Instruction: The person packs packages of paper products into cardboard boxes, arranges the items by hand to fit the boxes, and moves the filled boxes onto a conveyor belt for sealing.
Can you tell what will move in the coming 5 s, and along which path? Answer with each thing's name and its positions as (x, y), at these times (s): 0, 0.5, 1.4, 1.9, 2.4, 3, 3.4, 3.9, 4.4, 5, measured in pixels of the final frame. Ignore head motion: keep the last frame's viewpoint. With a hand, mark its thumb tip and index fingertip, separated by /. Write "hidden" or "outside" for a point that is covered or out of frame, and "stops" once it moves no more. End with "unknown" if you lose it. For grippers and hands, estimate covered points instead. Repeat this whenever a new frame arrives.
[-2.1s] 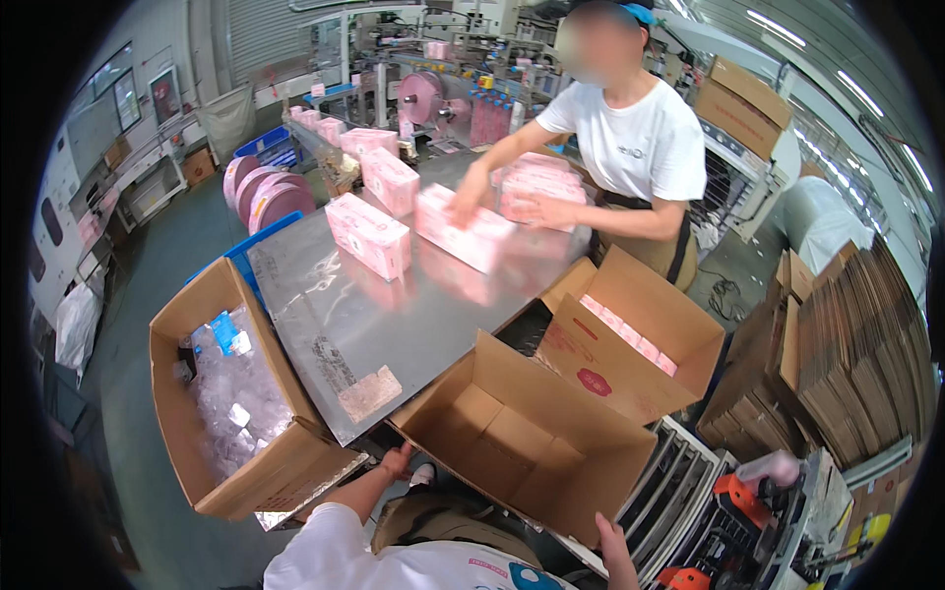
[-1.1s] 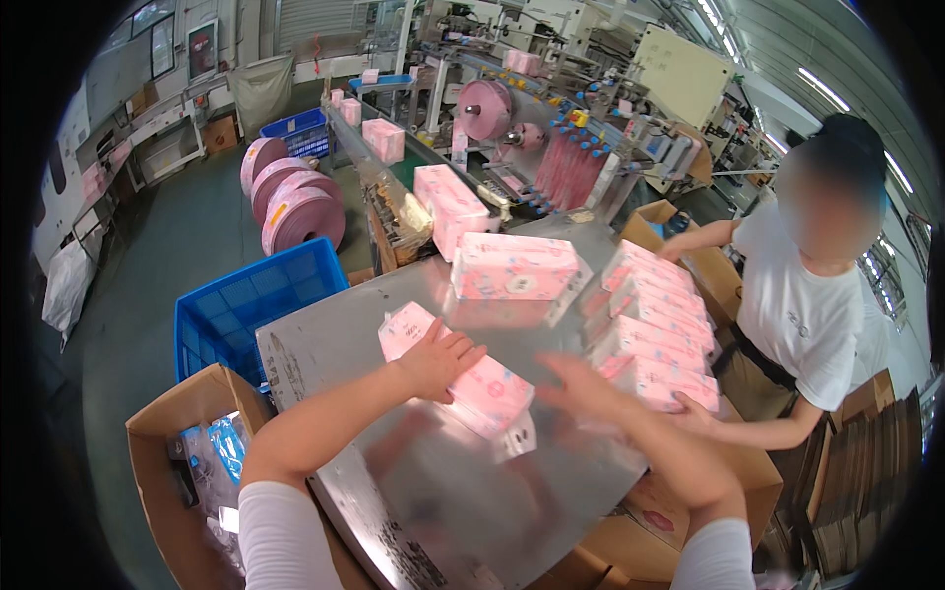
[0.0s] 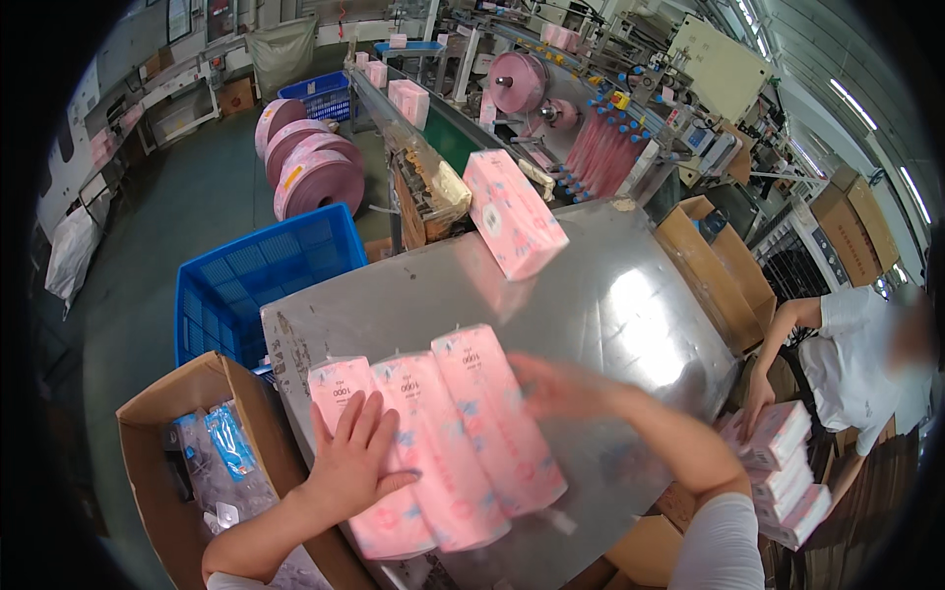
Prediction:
pink tissue pack: (366, 457) (362, 463) (354, 471) (381, 459) (571, 569) (565, 569) (565, 569) hidden hidden hidden
pink tissue pack: (440, 450) (433, 463) (425, 465) (461, 480) outside (571, 583) (571, 583) hidden hidden hidden
pink tissue pack: (498, 420) (493, 444) (493, 444) (547, 495) outside outside outside hidden hidden hidden
pink tissue pack: (514, 214) (531, 340) (559, 440) (600, 486) outside outside outside hidden hidden hidden
pink tissue pack: (409, 100) (409, 100) (541, 270) (685, 488) outside outside outside hidden hidden hidden
pink tissue pack: hidden (417, 103) (417, 103) (417, 103) (417, 103) (417, 103) (417, 103) (417, 103) (417, 103) (566, 281)
small clear plastic packet: hidden hidden hidden hidden hidden hidden hidden (312, 538) (539, 573) hidden
left hand: (411, 474)/(388, 418) (410, 474)/(389, 420) (352, 477)/(342, 452) (391, 458)/(399, 451) outside/(582, 580) (369, 531)/(366, 508) (290, 554)/(290, 557) (315, 528)/(316, 527) (550, 580)/(556, 567) (606, 340)/(593, 322)
right hand: (527, 401)/(517, 333) (550, 400)/(568, 335) (577, 325)/(594, 277) (663, 465)/(643, 463) outside outside (603, 582)/(621, 568) (603, 534)/(616, 522) (608, 574)/(609, 565) (638, 531)/(643, 507)

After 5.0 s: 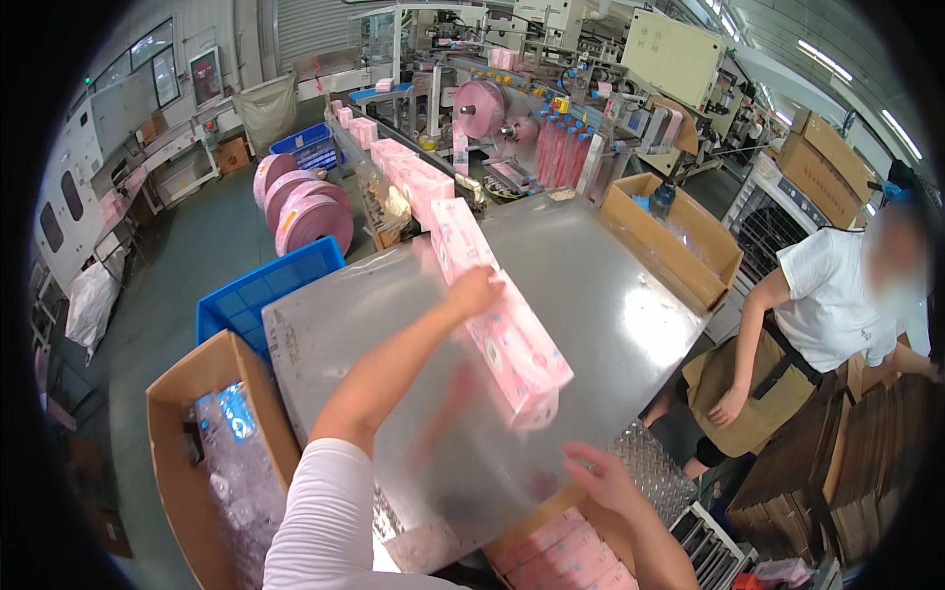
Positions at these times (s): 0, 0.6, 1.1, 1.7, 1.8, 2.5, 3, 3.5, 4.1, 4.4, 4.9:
brown cardboard box: (569, 552) (569, 552) (569, 552) (569, 552) (569, 552) (569, 552) (569, 552) (569, 552) (569, 552) (569, 552) outside
pink tissue pack: (520, 354) (490, 346) (325, 324) (299, 320) (300, 319) (323, 342) (473, 431) (620, 589) outside stops
pink tissue pack: (465, 251) (418, 350) (299, 365) (293, 369) (293, 369) (310, 384) (405, 409) (561, 545) (536, 547) (545, 537) (545, 537)
pink tissue pack: (425, 189) (425, 189) (425, 285) (390, 361) (390, 361) (398, 363) (541, 455) outside outside stops
pink tissue pack: (393, 158) (393, 158) (393, 158) (443, 350) (446, 356) (443, 355) (606, 475) outside outside outside outside
pink tissue pack: (363, 131) (363, 131) (363, 131) (363, 131) (363, 131) (466, 334) (660, 487) outside outside outside outside
left hand: (507, 292)/(499, 281) (437, 383)/(431, 363) (340, 395)/(317, 372) (337, 406)/(321, 372) (336, 407)/(321, 373) (307, 370)/(318, 380) (406, 404)/(418, 395) (541, 567)/(553, 553) (579, 547)/(604, 519) (544, 551)/(558, 533) (533, 581)/(535, 565)
right hand: (568, 467)/(572, 443) (528, 400)/(548, 356) (453, 316)/(469, 272) (443, 356)/(445, 321) (445, 336)/(449, 302) (504, 359)/(509, 363) (666, 485)/(648, 485) outside (623, 580)/(649, 578) outside outside

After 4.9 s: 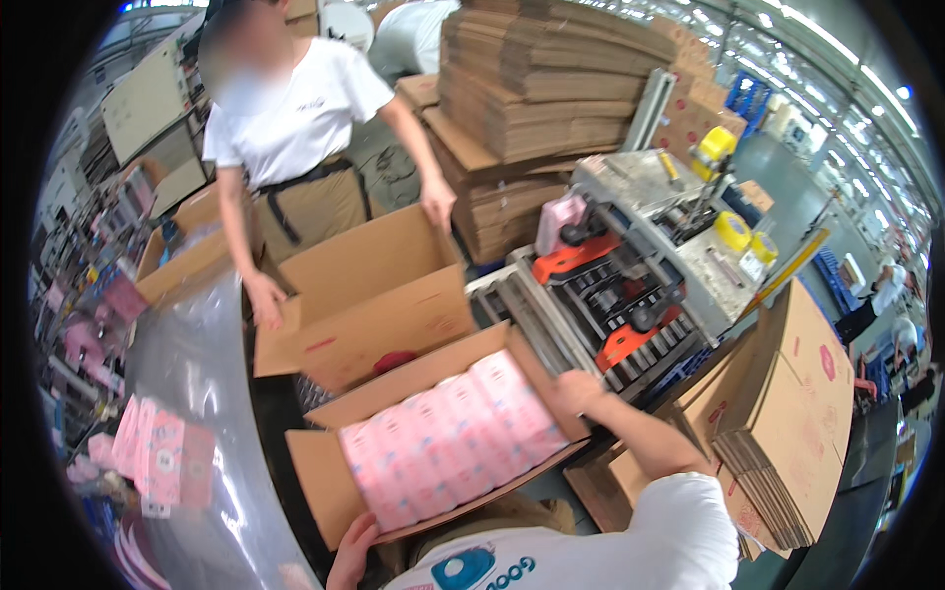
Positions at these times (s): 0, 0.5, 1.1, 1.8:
brown cardboard box: (443, 438) (451, 438) (448, 439) (509, 333)
left hand: (354, 528)/(352, 516) (434, 502)/(410, 462) (338, 397)/(336, 397) (436, 385)/(402, 381)
right hand: (548, 397)/(559, 396) (514, 456)/(506, 408) (528, 435)/(565, 396) (517, 337)/(525, 307)

